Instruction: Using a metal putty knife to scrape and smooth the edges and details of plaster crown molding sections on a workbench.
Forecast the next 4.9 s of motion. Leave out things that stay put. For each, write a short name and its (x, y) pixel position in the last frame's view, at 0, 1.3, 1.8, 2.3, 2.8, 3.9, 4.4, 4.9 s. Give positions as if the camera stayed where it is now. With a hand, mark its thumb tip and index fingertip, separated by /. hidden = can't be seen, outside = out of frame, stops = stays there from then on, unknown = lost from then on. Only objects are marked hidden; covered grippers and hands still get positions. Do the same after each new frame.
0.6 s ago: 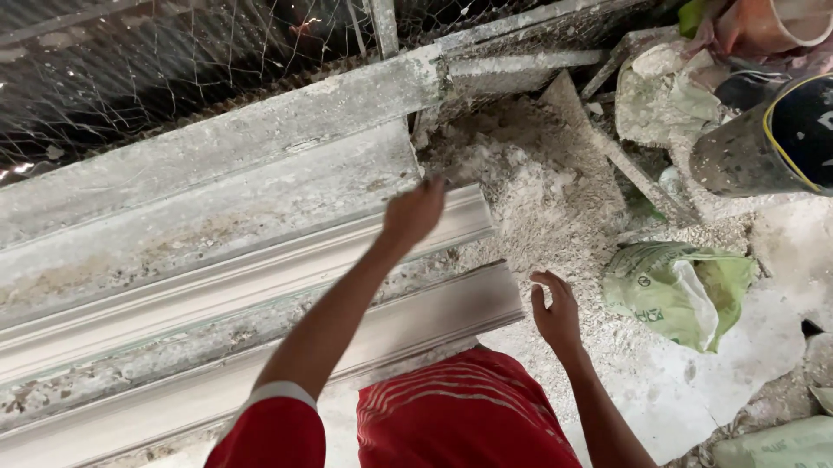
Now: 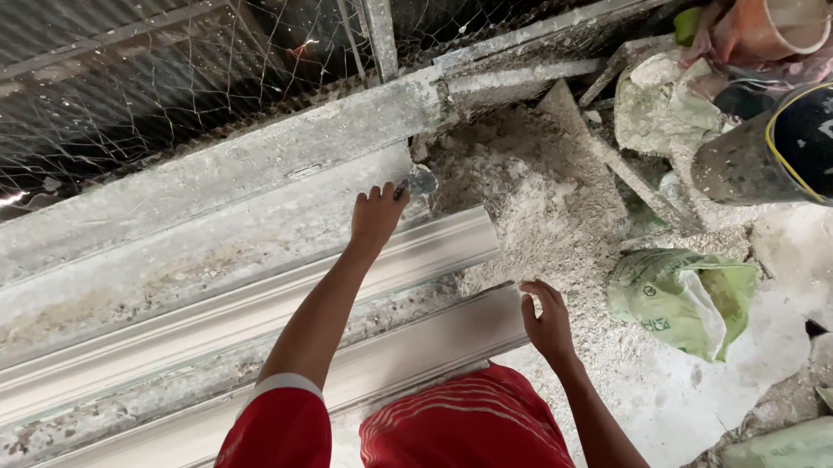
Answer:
metal putty knife with purple handle: (413, 185) (398, 189) (419, 199) (431, 199) (416, 153) (300, 433) outside outside
left hand: (393, 203)/(403, 191) (390, 196)/(376, 201) (393, 214)/(402, 202) (421, 205)/(419, 201) (407, 188)/(407, 188) (322, 466)/(298, 450) outside outside
right hand: (526, 298)/(523, 288) (524, 301)/(522, 291) (519, 290)/(515, 281) (519, 292)/(515, 283) (530, 298)/(527, 288) (378, 351)/(369, 343) outside outside

